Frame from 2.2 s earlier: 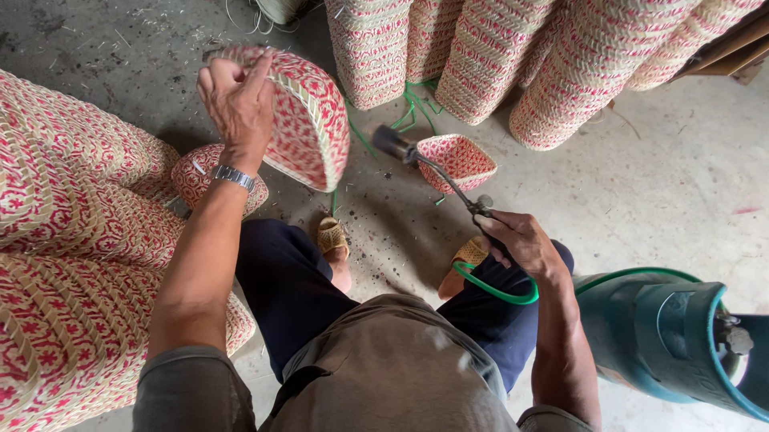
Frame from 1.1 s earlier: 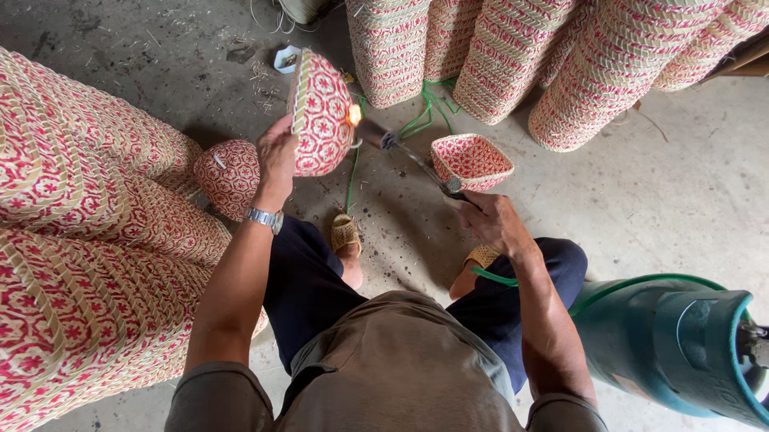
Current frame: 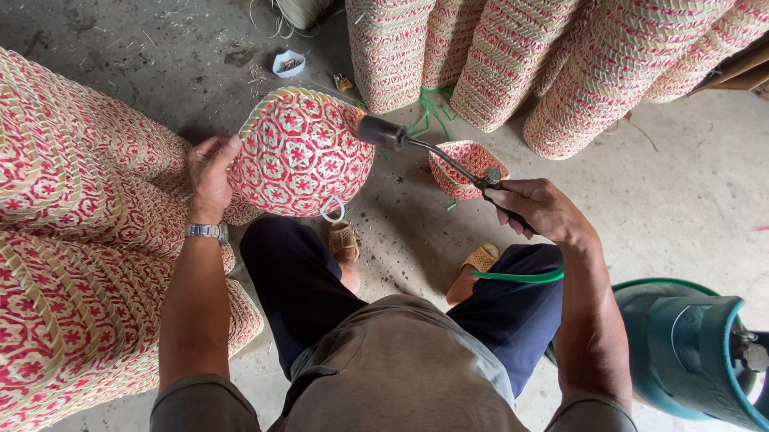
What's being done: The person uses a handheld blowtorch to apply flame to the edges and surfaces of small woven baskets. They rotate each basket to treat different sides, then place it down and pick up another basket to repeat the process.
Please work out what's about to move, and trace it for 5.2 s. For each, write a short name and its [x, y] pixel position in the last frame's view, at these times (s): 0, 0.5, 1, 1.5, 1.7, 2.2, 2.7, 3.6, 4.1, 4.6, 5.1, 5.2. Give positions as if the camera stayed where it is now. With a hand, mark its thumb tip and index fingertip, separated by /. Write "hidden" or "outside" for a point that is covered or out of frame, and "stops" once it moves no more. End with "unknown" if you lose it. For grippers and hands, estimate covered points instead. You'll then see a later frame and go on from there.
red-patterned woven basket with loop handle: [300, 152] [289, 141] [287, 134] [286, 119] [286, 115] [285, 113] [285, 118] [313, 141] [316, 142] [306, 132] stops
gas blowtorch with green hose: [448, 157] [460, 163] [448, 156] [442, 174] [426, 183] [426, 177] [426, 181] [421, 159] [426, 169] [407, 191] [441, 167] [436, 155]
left hand: [235, 143]/[236, 147] [209, 142]/[227, 138] [230, 155]/[249, 137] [231, 158]/[257, 137] [235, 160]/[260, 136] [228, 147]/[248, 127] [222, 136]/[237, 143] [265, 144]/[274, 150] [267, 148]/[276, 158] [267, 153]/[278, 143] [243, 159]/[258, 145] [238, 155]/[253, 144]
right hand: [495, 192]/[494, 211] [503, 200]/[503, 221] [489, 193]/[489, 216] [477, 211]/[478, 230] [462, 220]/[468, 235] [469, 217]/[473, 234] [473, 221]/[471, 227] [467, 191]/[465, 204] [472, 198]/[470, 211] [449, 220]/[452, 221] [472, 202]/[477, 221] [469, 194]/[477, 216]

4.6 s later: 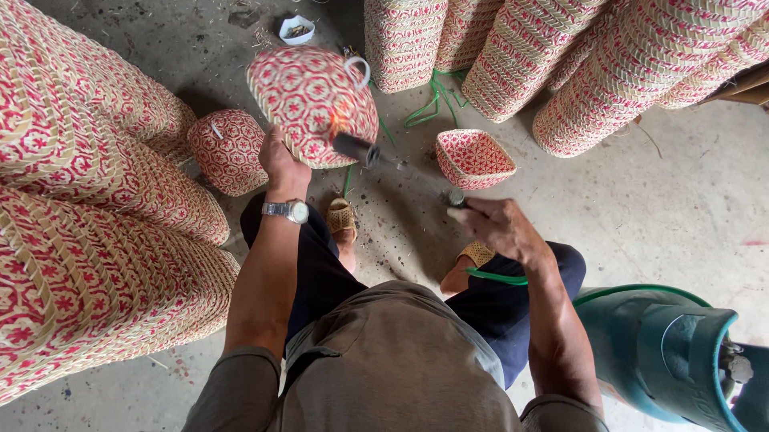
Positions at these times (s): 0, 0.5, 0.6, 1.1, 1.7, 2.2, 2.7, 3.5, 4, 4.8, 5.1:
red-patterned woven basket with loop handle: [312, 106] [307, 104] [306, 105] [244, 102] [225, 132] [211, 153] [211, 152] [221, 146] stops
red-patterned woven basket with loop handle: [475, 158] [475, 158] [475, 158] [475, 158] [475, 158] [475, 158] [475, 158] [475, 158] [475, 158] [438, 172] [392, 210]
gas blowtorch with green hose: [418, 179] [455, 156] [451, 144] [444, 144] [428, 130] [418, 128] [417, 130] [464, 114] [510, 118] [504, 108] [499, 102]
left hand: [272, 124]/[284, 115] [246, 128]/[264, 115] [242, 123]/[258, 113] [195, 129]/[204, 126] [195, 161]/[185, 167] [227, 151]/[192, 149] [234, 167]/[196, 145] [293, 244]/[284, 244] [391, 127]/[383, 117] [435, 181]/[438, 183] [400, 226]/[400, 227]
right hand: [459, 212]/[461, 213] [483, 195]/[486, 215] [482, 188]/[486, 211] [470, 187]/[472, 209] [449, 167]/[450, 185] [439, 166]/[442, 184] [435, 165]/[435, 181] [456, 160]/[459, 162] [499, 165]/[501, 174] [503, 145]/[506, 153] [498, 149]/[503, 155]

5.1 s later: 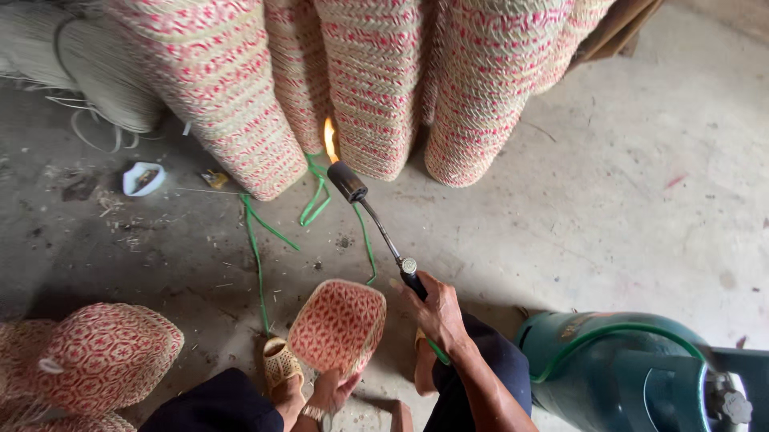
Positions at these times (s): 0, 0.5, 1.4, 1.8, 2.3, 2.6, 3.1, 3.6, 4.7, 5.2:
red-patterned woven basket with loop handle: [338, 328] [198, 303] [83, 301] [121, 298] [144, 300] [165, 305] [200, 309] [225, 310] [279, 307] [276, 302]
gas blowtorch with green hose: [382, 229] [354, 305] [289, 429] [329, 375] [334, 362] [332, 361] [331, 353] [334, 357] [304, 385] [291, 366]
left hand: [346, 362]/[348, 356] [229, 370]/[203, 350] [159, 383]/[123, 380] [174, 390]/[148, 376] [163, 399]/[140, 385] [173, 402]/[155, 389] [192, 401]/[171, 379] [194, 398]/[165, 372] [234, 379]/[219, 353] [253, 388]/[244, 365]
right hand: [402, 289]/[411, 286] [385, 361]/[390, 362] outside [387, 422]/[392, 413] [388, 413]/[400, 415] [384, 410]/[397, 413] [383, 402]/[400, 420] [384, 401]/[404, 420] outside/[363, 428] [346, 416]/[348, 397]

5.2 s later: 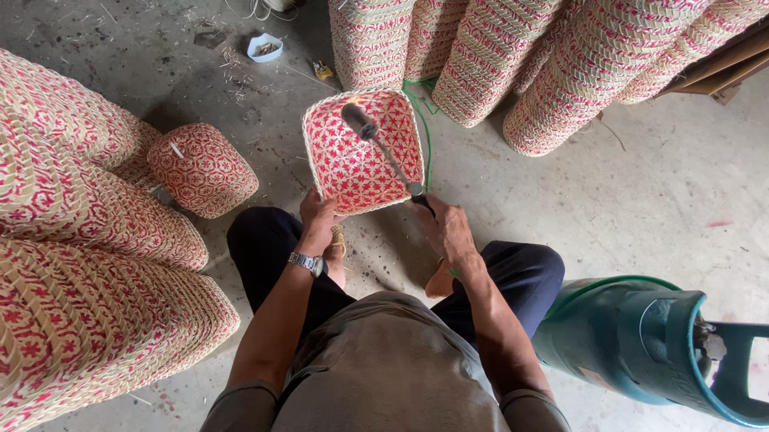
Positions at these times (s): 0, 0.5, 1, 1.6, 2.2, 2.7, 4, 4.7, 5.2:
red-patterned woven basket with loop handle: [363, 151] [360, 158] [392, 164] [408, 213] [375, 165] [362, 161] [337, 158] [327, 141] [311, 128]
gas blowtorch with green hose: [392, 161] [409, 154] [494, 129] [467, 122] [379, 208] [395, 182] [421, 156] [429, 157] [433, 160]
left hand: [335, 198]/[331, 182] [350, 213]/[346, 198] [394, 230]/[395, 222] [357, 221]/[357, 204] [339, 207]/[336, 195] [333, 207]/[332, 196] [309, 201]/[291, 174] [303, 190]/[293, 170] [296, 184]/[281, 166]
right hand: [419, 207]/[420, 203] [424, 207]/[429, 201] [450, 178]/[459, 194] [463, 180]/[478, 190] [416, 237]/[418, 233] [417, 221]/[421, 217] [451, 196]/[456, 208] [453, 198]/[461, 213] [458, 203]/[464, 211]

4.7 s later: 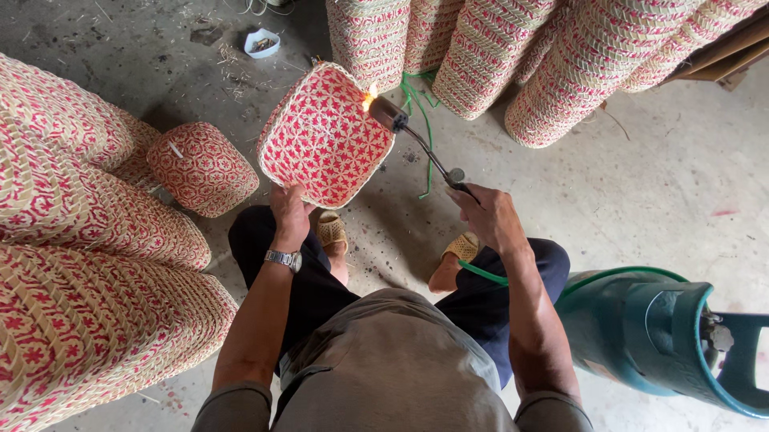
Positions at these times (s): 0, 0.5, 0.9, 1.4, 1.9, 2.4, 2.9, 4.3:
red-patterned woven basket with loop handle: [326, 136] [309, 122] [316, 123] [313, 117] [311, 102] [319, 108] [336, 118] [367, 136]
gas blowtorch with green hose: [429, 150] [433, 154] [432, 146] [440, 157] [421, 181] [428, 170] [422, 155] [391, 164]
left hand: [302, 185]/[292, 165] [294, 180]/[279, 162] [300, 180]/[294, 165] [304, 176]/[300, 165] [306, 166]/[301, 158] [310, 171]/[303, 163] [326, 179]/[317, 172] [336, 181]/[336, 176]
right hand: [453, 191]/[461, 207] [459, 196]/[464, 205] [456, 187]/[460, 189] [461, 198]/[467, 202] [456, 213]/[458, 211] [457, 210]/[460, 207] [439, 198]/[451, 199] [423, 211]/[426, 196]

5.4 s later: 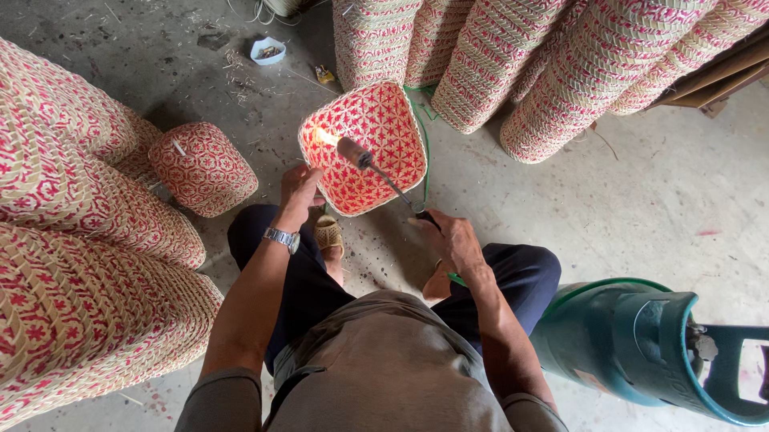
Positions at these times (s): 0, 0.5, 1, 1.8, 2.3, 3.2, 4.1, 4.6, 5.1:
red-patterned woven basket with loop handle: [363, 148] [342, 114] [318, 97] [334, 134] [316, 147] [286, 123] [288, 89] [284, 80] [304, 105]
gas blowtorch with green hose: [392, 185] [469, 173] [444, 184] [431, 173] [439, 162] [450, 165] [408, 197] [453, 163] [455, 146]
left hand: [320, 168]/[322, 169] [290, 92]/[287, 67] [307, 77]/[305, 40] [302, 134]/[305, 126] [262, 128]/[267, 136] [212, 136]/[234, 119] [233, 144]/[253, 123] [210, 113]/[228, 93] [234, 109]/[248, 116]
right hand: [423, 222]/[423, 210] [487, 228]/[482, 248] [465, 233]/[470, 254] [459, 217]/[460, 220] [481, 200]/[488, 224] [492, 206]/[498, 231] [451, 232]/[456, 244] [478, 210]/[480, 235] [482, 189]/[485, 215]

